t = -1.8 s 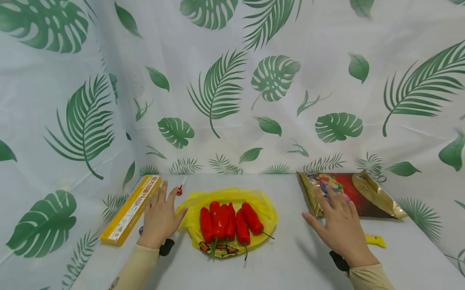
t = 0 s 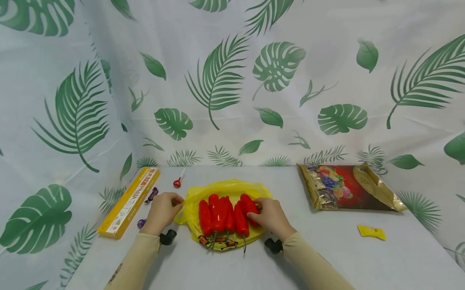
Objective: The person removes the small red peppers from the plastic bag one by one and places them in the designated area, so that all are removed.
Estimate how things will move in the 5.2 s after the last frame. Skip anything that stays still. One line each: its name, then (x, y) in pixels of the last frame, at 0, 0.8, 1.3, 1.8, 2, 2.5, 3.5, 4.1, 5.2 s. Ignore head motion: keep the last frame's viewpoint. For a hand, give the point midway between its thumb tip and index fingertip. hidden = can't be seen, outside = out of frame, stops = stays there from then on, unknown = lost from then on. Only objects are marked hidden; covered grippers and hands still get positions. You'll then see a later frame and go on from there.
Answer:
red chili pepper: (250, 209) (288, 226) (317, 232) (327, 232) (329, 234) (335, 233) stops
red chili pepper: (240, 219) (240, 219) (240, 219) (240, 219) (240, 219) (240, 219) (239, 214) (240, 212) (301, 230)
right hand: (257, 208) (295, 224) (322, 230) (334, 231) (335, 230) (319, 218) (245, 218) (249, 218) (309, 235)

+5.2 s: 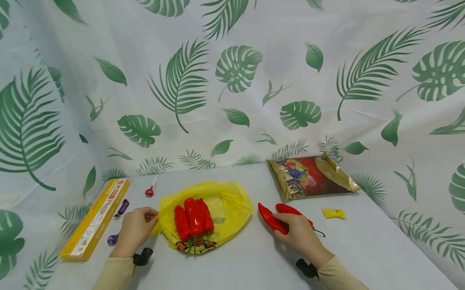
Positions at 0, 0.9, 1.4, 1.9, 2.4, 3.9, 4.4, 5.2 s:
red chili pepper: (272, 220) (283, 219) (283, 218) (276, 219) (280, 222) stops
red chili pepper: (196, 217) (196, 217) (196, 217) (196, 217) (196, 217) (190, 215) (187, 216) (237, 221)
right hand: (280, 224) (291, 226) (293, 226) (287, 223) (253, 215) (200, 216) (199, 217) (248, 224)

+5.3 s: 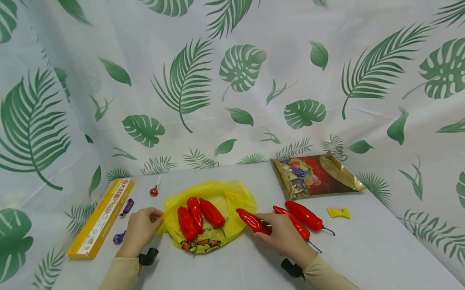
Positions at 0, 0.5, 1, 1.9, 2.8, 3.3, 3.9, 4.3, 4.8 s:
red chili pepper: (252, 222) (274, 225) (281, 224) (275, 228) stops
red chili pepper: (211, 213) (211, 213) (211, 213) (211, 213) (204, 212) (198, 208) (186, 206) (186, 208) (202, 213)
left hand: (171, 217) (172, 217) (173, 217) (173, 216) (173, 215) (170, 215) (162, 215) stops
right hand: (261, 225) (283, 230) (290, 230) (274, 216) (219, 217) (213, 214) (199, 214) (201, 212) (217, 215)

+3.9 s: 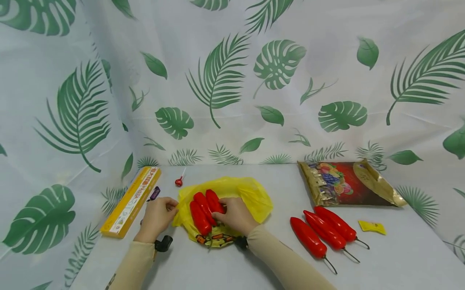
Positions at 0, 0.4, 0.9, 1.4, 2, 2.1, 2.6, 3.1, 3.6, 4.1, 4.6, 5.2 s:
red chili pepper: (214, 203) (213, 204) (229, 210) (276, 231) (295, 243) stops
red chili pepper: (204, 207) (204, 207) (204, 207) (204, 207) (204, 207) (204, 207) (204, 207) (204, 207) (204, 207) (204, 207) (207, 208) (214, 208)
right hand: (222, 210) (224, 208) (241, 214) (287, 238) (304, 252) (305, 253) (305, 251) (297, 246) (265, 225) (228, 212) (215, 208) (222, 207)

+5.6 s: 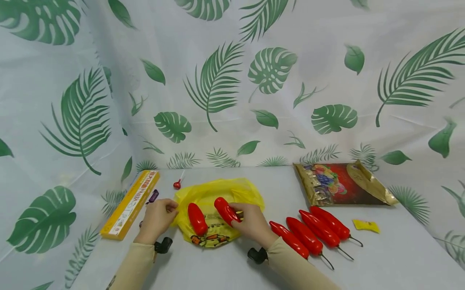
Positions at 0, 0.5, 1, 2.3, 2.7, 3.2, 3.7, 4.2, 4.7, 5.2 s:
red chili pepper: (227, 212) (251, 225) (279, 240) (286, 238) stops
red chili pepper: (197, 219) (197, 219) (197, 219) (197, 219) (197, 219) (197, 219) (195, 216) (205, 214) (218, 220) (237, 230)
right hand: (237, 214) (261, 229) (288, 249) (266, 227) (241, 218) (209, 218) (202, 218) (212, 217) (225, 223) (245, 235)

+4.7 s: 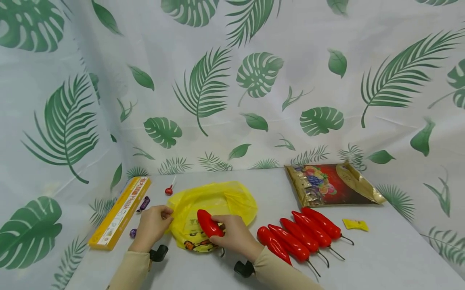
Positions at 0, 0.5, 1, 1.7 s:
red chili pepper: (210, 225) (229, 234) (245, 243) (258, 251)
right hand: (217, 228) (237, 238) (252, 247) (266, 260)

